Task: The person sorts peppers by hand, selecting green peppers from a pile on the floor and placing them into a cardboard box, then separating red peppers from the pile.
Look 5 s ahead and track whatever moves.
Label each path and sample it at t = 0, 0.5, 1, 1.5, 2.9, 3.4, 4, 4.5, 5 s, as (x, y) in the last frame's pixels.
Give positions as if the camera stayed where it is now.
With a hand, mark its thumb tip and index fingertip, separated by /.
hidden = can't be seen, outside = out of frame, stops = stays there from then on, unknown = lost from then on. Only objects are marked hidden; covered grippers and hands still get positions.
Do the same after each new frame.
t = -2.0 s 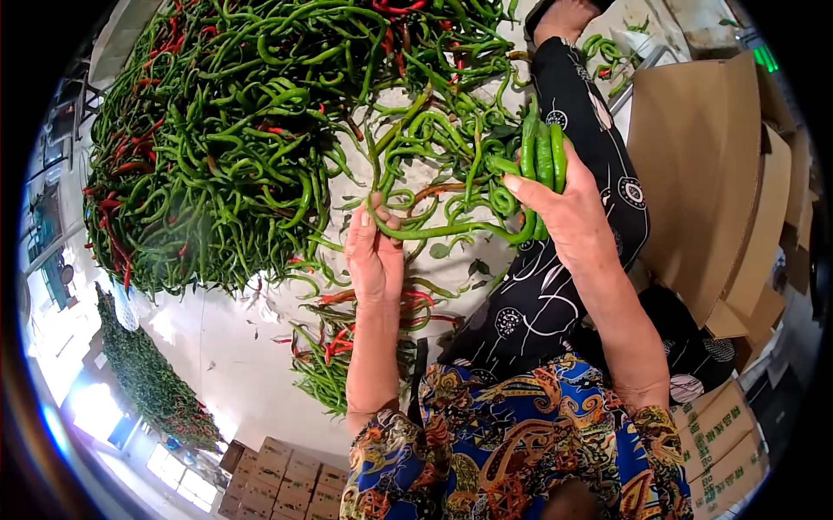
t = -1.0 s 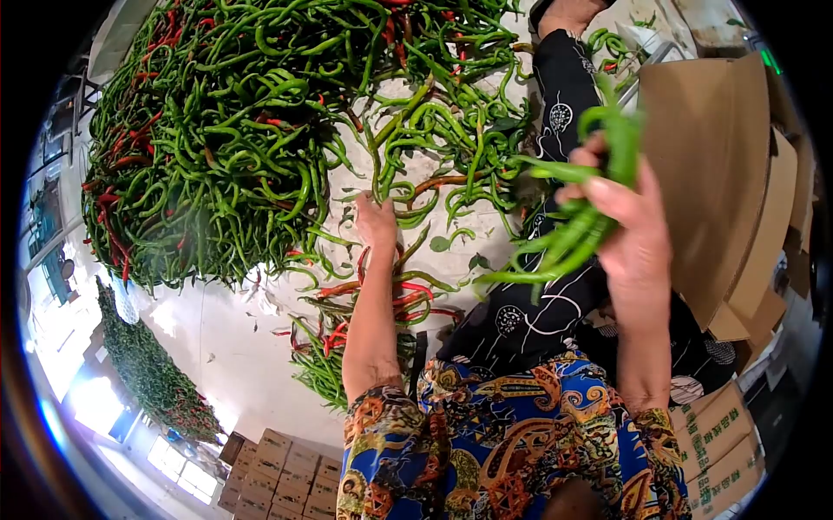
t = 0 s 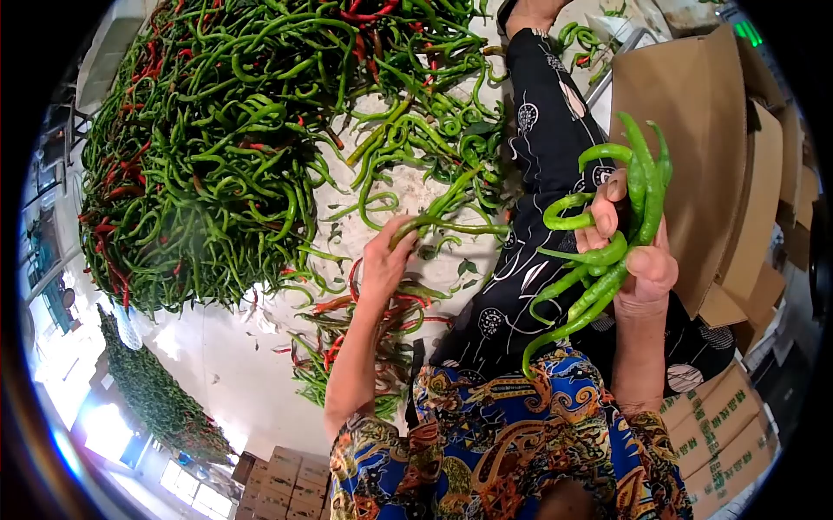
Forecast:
bunch of long green peppers: (620, 227) (624, 228) (632, 219) (642, 208) (625, 233) (607, 236) (640, 257) (630, 232) (709, 326)
long slender green pepper: (582, 316) (589, 318) (592, 307) (602, 301) hidden hidden hidden hidden hidden
handful of brownish-green peppers: (436, 221) (403, 285) hidden hidden hidden hidden hidden hidden hidden
handful of stubby curled green peppers: hidden hidden (482, 133) (492, 142) (463, 234) (573, 251) (639, 282) (604, 266) (578, 249)
left hand: (411, 235)/(412, 219) (400, 302)/(399, 286) (473, 150)/(466, 135) (491, 152)/(488, 143) (457, 221)/(469, 188) (566, 260)/(574, 205) (530, 255)/(530, 216) (605, 277)/(591, 218) (569, 239)/(581, 203)
right hand: (636, 258)/(608, 181) (649, 256)/(618, 184) (651, 257)/(626, 185) (665, 259)/(635, 182) (643, 254)/(623, 184) (596, 282)/(605, 207) (691, 254)/(656, 202) (616, 285)/(630, 190) (727, 339)/(720, 272)

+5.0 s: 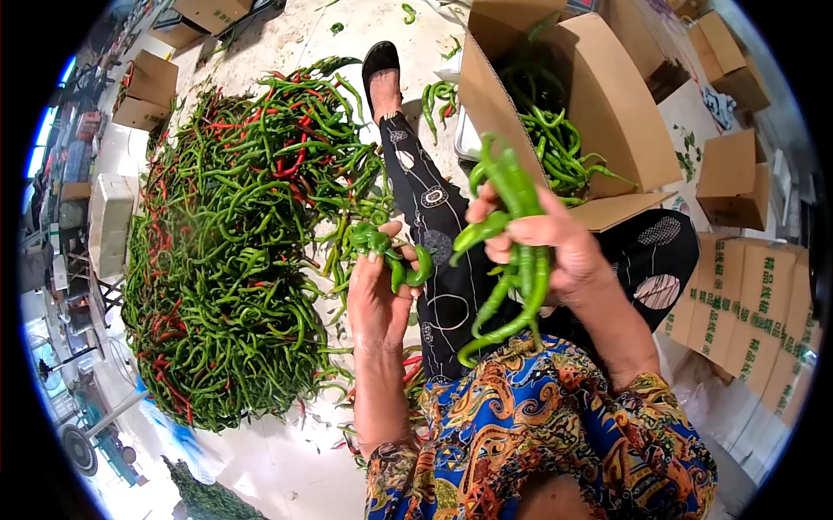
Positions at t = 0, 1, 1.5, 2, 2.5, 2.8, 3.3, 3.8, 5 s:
bunch of long green peppers: (518, 234) (556, 152) hidden hidden hidden hidden hidden hidden hidden
handful of stubby curled green peppers: (391, 253) (452, 188) hidden hidden hidden hidden hidden hidden hidden
curled light green peppers: hidden hidden hidden (374, 243) (369, 233) (383, 227) (417, 236) stops
few thin curved green peppers: hidden hidden hidden (345, 281) (345, 281) (345, 281) (366, 272) (370, 284) (373, 282)
left hand: (370, 252)/(390, 228) (440, 179)/(436, 162) (450, 131)/(449, 112) (378, 295)/(367, 291) (379, 236)/(370, 238) (402, 242)/(397, 243) (369, 291)/(363, 288) (364, 300)/(369, 297) (399, 297)/(374, 283)
right hand: (520, 229)/(487, 193) (591, 155)/(583, 129) (623, 135)/(615, 128) (528, 287)/(529, 287) (510, 291)/(504, 282) (506, 283)/(502, 274) (509, 283)/(505, 274) (501, 275)/(498, 267) (485, 216)/(482, 217)

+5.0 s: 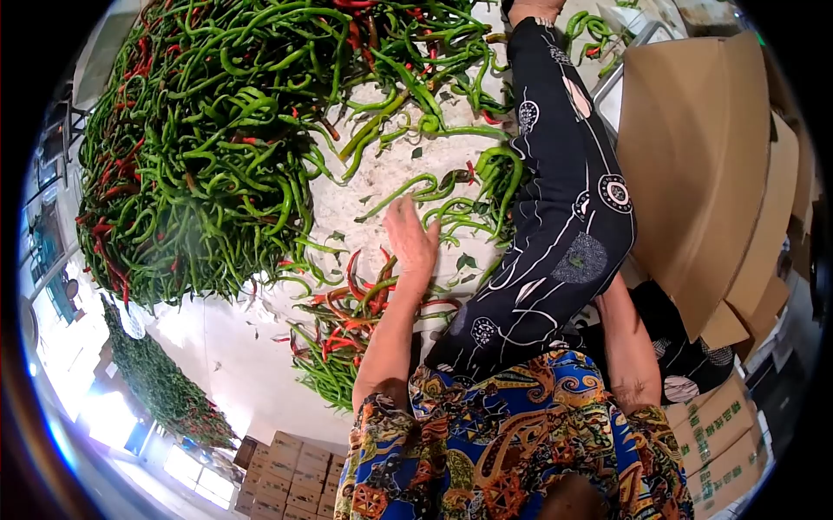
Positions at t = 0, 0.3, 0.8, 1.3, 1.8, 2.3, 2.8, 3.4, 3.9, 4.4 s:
tapered green pepper: hidden hidden (609, 301) (764, 262) hidden hidden hidden hidden hidden hidden
large bundle of thin green peppers: (471, 208) (497, 187) (552, 198) (552, 198) (552, 198) (552, 198) (535, 180) (538, 155) (533, 150) (551, 154)
left hand: (433, 223)/(412, 194) (482, 195)/(462, 165) (417, 208)/(406, 196) (416, 253)/(409, 240) (389, 260)/(380, 246) (466, 173)/(460, 157) (520, 195)/(512, 155) (519, 169)/(507, 142) (542, 167)/(524, 145) (551, 161)/(546, 153)
right hand: (592, 203)/(586, 200) (602, 236)/(597, 232) (614, 318)/(622, 307) (761, 303)/(775, 296) (571, 247)/(568, 241) (552, 221)/(575, 229) (557, 196)/(565, 207) (556, 182)/(573, 170) (506, 184)/(524, 157) (547, 176)/(546, 171)

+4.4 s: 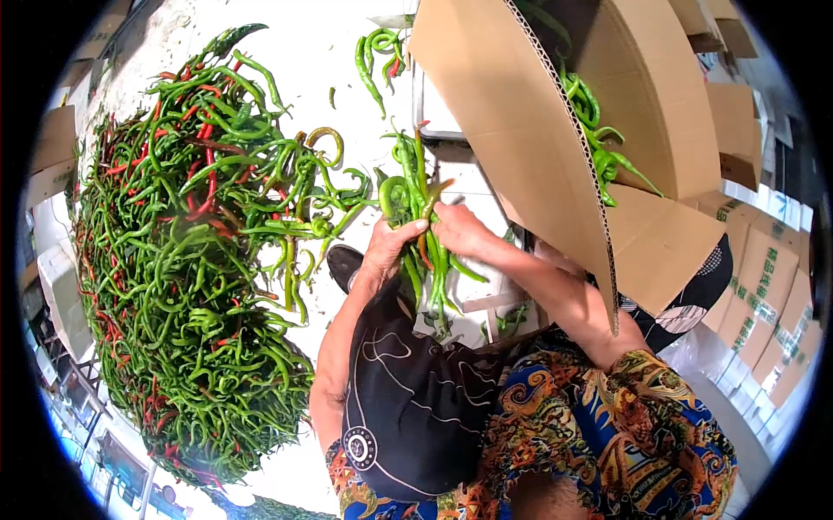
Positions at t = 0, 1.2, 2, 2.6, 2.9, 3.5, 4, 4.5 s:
large bundle of thin green peppers: (416, 214) (358, 210) hidden hidden hidden hidden hidden hidden
long pointed green pepper: hidden (424, 183) (467, 247) (410, 218) (278, 349) (357, 480) hidden hidden
left hand: (420, 221)/(419, 208) (337, 216)/(367, 200) unknown
right hand: (437, 225)/(436, 217) (441, 241)/(446, 233) (495, 293)/(501, 287) (482, 269)/(448, 267) (373, 304)/(351, 319) (484, 271)/(480, 273) (489, 269)/(489, 271) (457, 267)/(470, 270)

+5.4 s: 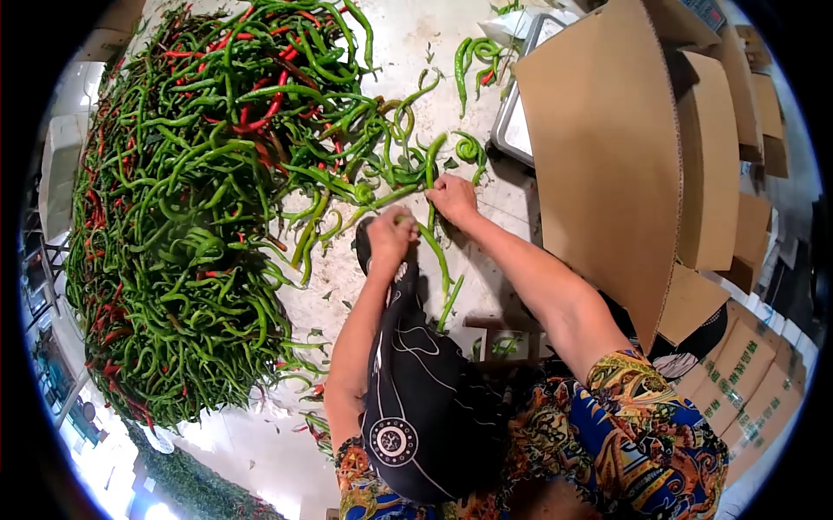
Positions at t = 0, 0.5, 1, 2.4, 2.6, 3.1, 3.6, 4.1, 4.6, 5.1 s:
long curved green pepper: (435, 250) (444, 220) (452, 208) (485, 238) (480, 240) (480, 240) (480, 240) hidden hidden hidden
long hooked green pepper: (431, 169) (476, 193) (466, 191) (490, 200) (485, 195) hidden hidden hidden hidden hidden
handful of small green peppers: hidden hidden hidden (446, 197) (446, 197) (459, 210) (451, 217) (462, 181) (502, 192) hidden
left hand: (410, 220)/(409, 214) (383, 207)/(383, 199) (400, 204)/(398, 193) (402, 192)/(401, 181) (420, 186)/(431, 166) (441, 228)/(446, 218) (438, 246)/(441, 231) (454, 204)/(445, 183) (457, 217)/(449, 186) (708, 217)/(712, 107)
right hand: (427, 192)/(437, 194) (477, 211)/(471, 217) (467, 225)/(454, 218) (485, 230)/(493, 224) (488, 224)/(496, 208) (469, 188)/(486, 188) (471, 183)/(480, 174) (457, 193)/(453, 180) (470, 205)/(469, 172) (462, 264)/(456, 256)

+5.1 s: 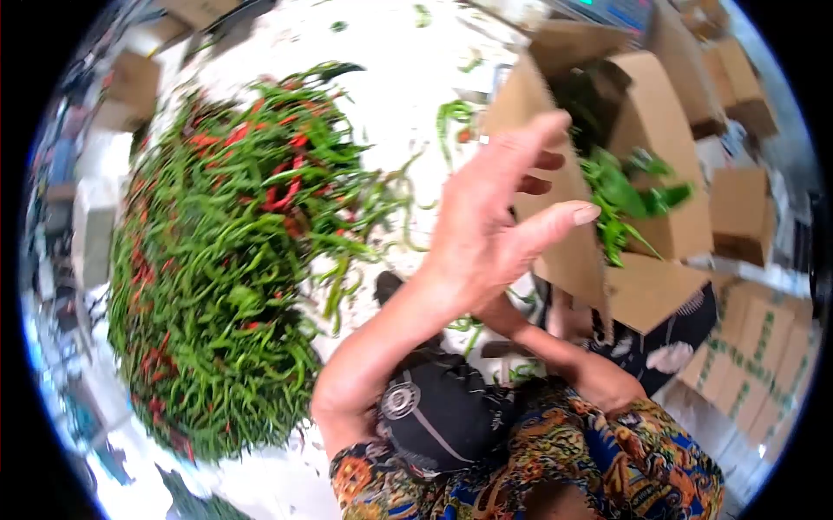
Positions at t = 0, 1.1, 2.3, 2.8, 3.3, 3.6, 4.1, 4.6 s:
clump of green and red peppers: (289, 175) (271, 175) (346, 233) (352, 246) (352, 227) stops
long curved red pepper: hidden hidden (348, 248) (340, 292) (310, 298) (331, 309) (330, 313) (365, 307)
curved red pepper: hidden hidden (342, 248) (334, 274) (325, 304) (349, 270) stops
left hand: (582, 212)/(562, 122) (269, 208)/(253, 190) (339, 290)/(337, 263) (321, 316)/(313, 294) (323, 308)/(323, 296) (334, 314)/(344, 304) (322, 313)/(334, 296) (370, 312)/(374, 300)
right hand: (458, 300)/(454, 294) (474, 291)/(468, 278) (468, 306)/(469, 299) (467, 312)/(467, 304) (479, 312)/(476, 303) (467, 309)/(468, 301) (406, 300)/(405, 293) (430, 295)/(428, 292)

